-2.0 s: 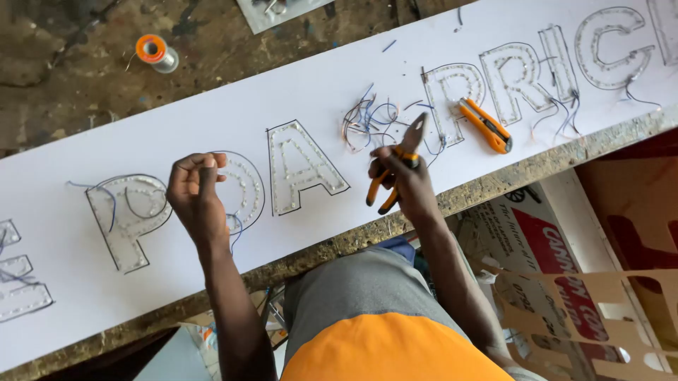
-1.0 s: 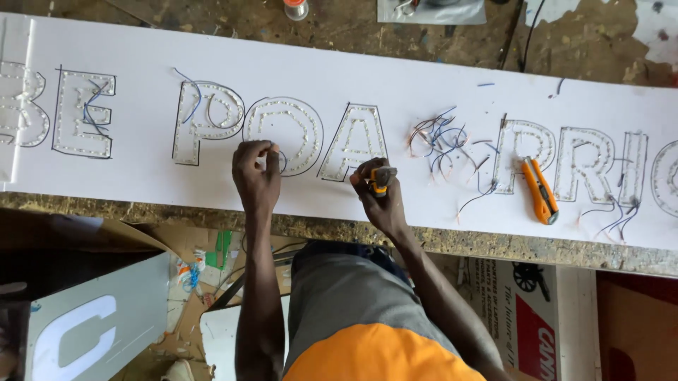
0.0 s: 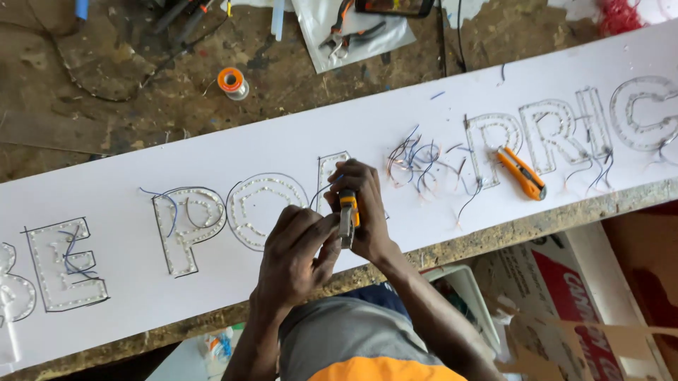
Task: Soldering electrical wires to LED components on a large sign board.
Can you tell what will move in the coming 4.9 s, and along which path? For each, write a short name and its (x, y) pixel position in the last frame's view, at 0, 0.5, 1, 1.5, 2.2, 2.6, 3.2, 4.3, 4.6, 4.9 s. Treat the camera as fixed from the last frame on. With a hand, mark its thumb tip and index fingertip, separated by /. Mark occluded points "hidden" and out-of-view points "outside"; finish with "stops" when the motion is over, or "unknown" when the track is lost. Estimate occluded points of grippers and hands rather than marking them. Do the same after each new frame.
orange and black pliers: (347, 214) (330, 214) (356, 259) (346, 292) (332, 261) (397, 259) (367, 253) (348, 264) (356, 254) (341, 261)
short blue wire: (316, 196) (304, 196) (310, 252) (315, 306) (281, 273) (296, 249) (331, 248) (328, 259) (333, 239) (315, 259)
left hand: (335, 228)/(343, 223) (316, 227)/(311, 228) (348, 275)/(336, 279) (341, 325)/(345, 314) (311, 279)/(325, 283) (320, 250)/(328, 234) (327, 266)/(330, 275) (319, 268)/(316, 277) (314, 275)/(319, 276) (328, 288)/(335, 278)
right hand: (329, 194)/(332, 187) (316, 196)/(323, 192) (351, 263)/(355, 252) (335, 306)/(330, 284) (321, 279)/(321, 267) (379, 250)/(390, 242) (344, 274)/(347, 238) (337, 282)/(334, 268) (343, 274)/(341, 256) (328, 284)/(324, 265)

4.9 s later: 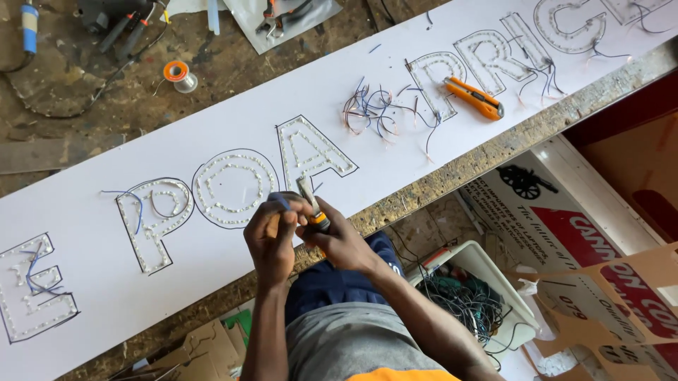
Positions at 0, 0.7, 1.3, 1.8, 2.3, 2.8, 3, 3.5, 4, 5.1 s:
orange and black pliers: (314, 207) (315, 204) (378, 195) (344, 201) (362, 186) (283, 204) (295, 199) (330, 209) (335, 201) (322, 216)
short blue wire: (280, 199) (193, 171) hidden hidden hidden hidden hidden hidden hidden hidden
thin brown and white wire: (156, 207) (156, 207) (156, 207) (156, 207) (156, 207) hidden hidden hidden (314, 195) hidden
left hand: (293, 212)/(301, 207) (217, 183)/(224, 189) (336, 149)/(342, 152) (304, 157)/(304, 154) (270, 215)/(272, 208) (177, 181)/(169, 174) (186, 176)/(187, 171) (249, 189)/(248, 168) (302, 200)/(303, 196) (306, 212)/(311, 214)
right hand: (305, 235)/(297, 215) (302, 203)/(300, 189) (361, 182)/(368, 171) (337, 203)/(339, 188) (342, 190)/(338, 149) (257, 213)/(255, 202) (272, 214)/(268, 215) (310, 219)/(303, 202) (330, 207)/(317, 184) (323, 210)/(318, 200)

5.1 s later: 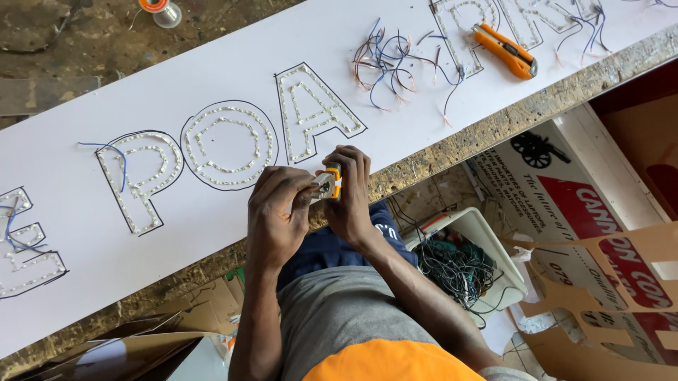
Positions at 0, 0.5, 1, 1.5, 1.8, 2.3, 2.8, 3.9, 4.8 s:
orange and black pliers: (328, 184) (325, 184) (310, 176) (337, 177) (369, 164) (334, 175) (321, 183) (319, 179) (298, 182)
thin brown and white wire: hidden (318, 210) (268, 172) (156, 115) (204, 132) (281, 145) (287, 178) (284, 171) (240, 173)
left hand: (312, 181)/(317, 184) (299, 195)/(315, 190) (284, 181)/(291, 177) (178, 156)/(179, 167) (204, 151)/(213, 152) (251, 168)/(253, 156) (267, 176)/(278, 173) (307, 182)/(307, 177) (263, 190)/(278, 182)
right hand: (329, 177)/(324, 166) (317, 202)/(310, 185) (299, 208)/(289, 165) (317, 175)/(327, 161) (340, 153)/(361, 134) (326, 202)/(307, 164) (313, 215)/(292, 181) (305, 184)/(307, 176) (298, 210)/(289, 191)

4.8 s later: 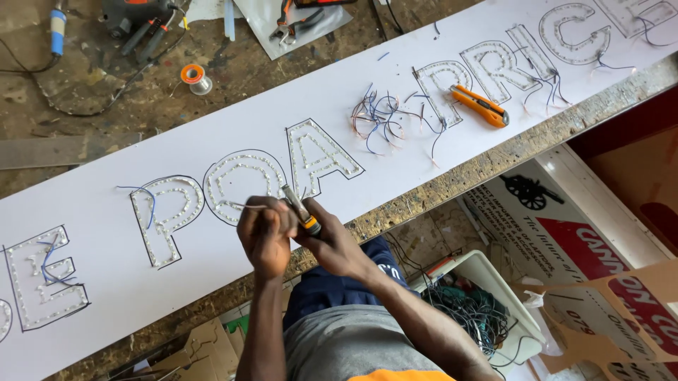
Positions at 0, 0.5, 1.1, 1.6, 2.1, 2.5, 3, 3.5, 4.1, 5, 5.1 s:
orange and black pliers: (302, 213) (383, 194) (386, 182) (365, 164) (309, 195) (318, 199) (347, 214) (345, 223) (318, 213) (300, 215) (294, 208)
thin brown and white wire: (251, 206) (225, 188) hidden hidden hidden hidden hidden hidden hidden hidden hidden
short blue wire: (149, 196) (149, 196) (149, 196) (149, 196) (147, 171) (206, 181) (313, 198) (308, 191) (292, 216) (236, 179) (242, 167)
left hand: (271, 217)/(284, 211) (261, 189)/(269, 197) (330, 107)/(313, 93) (159, 220)/(167, 217) (144, 181)/(145, 184) (285, 200)/(286, 196) (342, 218)/(341, 215) (334, 231)/(339, 228) (304, 210)/(284, 216) (255, 210)/(265, 212) (258, 195)/(264, 200)
right hand: (301, 238)/(293, 221) (366, 187)/(383, 174) (367, 171)/(372, 162) (339, 171)/(342, 135) (290, 211)/(289, 194) (301, 220)/(297, 204) (330, 214)/(325, 196) (328, 201)/(338, 190) (318, 221)/(321, 207) (294, 236)/(287, 218) (293, 229)/(288, 214)

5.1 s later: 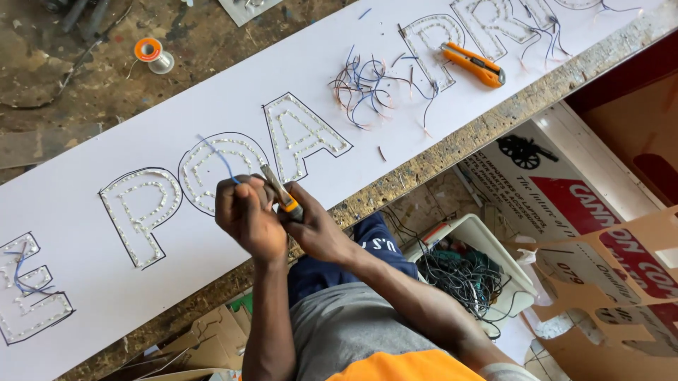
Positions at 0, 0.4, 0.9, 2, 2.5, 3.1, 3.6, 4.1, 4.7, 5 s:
orange and black pliers: (283, 196) (344, 171) (358, 181) (331, 192) (325, 193) (360, 152) (336, 167) (314, 167) (313, 173) (317, 177)
short blue wire: (220, 158) (168, 138) (285, 137) (271, 155) (275, 161) (287, 162) (284, 158) (285, 160) (285, 162) (279, 176)
left hand: (241, 187)/(249, 192) (192, 157)/(208, 181) (290, 159)/(297, 157) (282, 172)/(291, 168) (288, 174)/(295, 169) (290, 178)/(297, 172) (282, 174)/(290, 167) (291, 163)/(300, 165) (295, 172)/(273, 167) (292, 181)/(300, 171)
right hand: (284, 219)/(277, 203) (326, 167)/(337, 149) (329, 180)/(336, 160) (316, 185)/(315, 176) (314, 189)/(310, 183) (343, 159)/(345, 129) (321, 190)/(315, 143) (301, 198)/(290, 159) (309, 203)/(308, 183) (305, 205)/(311, 166)

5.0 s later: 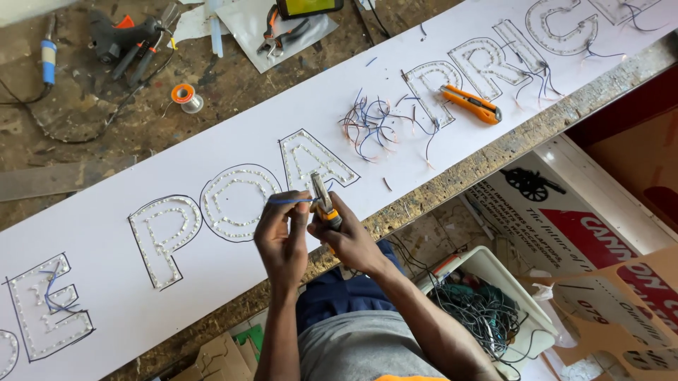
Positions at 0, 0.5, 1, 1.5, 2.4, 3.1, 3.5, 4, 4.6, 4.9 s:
orange and black pliers: (324, 203) (301, 210) (378, 197) (378, 188) (378, 188) (351, 206) (266, 188) (221, 199) (281, 179) (304, 176)
short blue wire: (289, 201) (259, 188) (239, 175) hidden hidden hidden hidden hidden hidden hidden
small bunch of blue and dark wires: (55, 293) (55, 293) (55, 293) (55, 293) (55, 293) (55, 293) (55, 293) (131, 250) (219, 199) (276, 172)
left hand: (301, 204)/(308, 195) (266, 201)/(278, 194) (251, 185)/(257, 185) (347, 122)/(338, 112) (289, 218)/(293, 209) (305, 212)/(313, 206) (217, 206)/(223, 200) (83, 266)/(77, 272) (214, 197)/(213, 181) (273, 176)/(275, 167)
right hand: (312, 228)/(319, 193) (306, 239)/(295, 218) (353, 196)/(373, 177) (359, 181)/(365, 169) (359, 196)/(363, 161) (338, 205)/(323, 197) (248, 198)/(239, 189) (204, 212)/(196, 200) (262, 189)/(254, 175) (285, 183)/(278, 180)

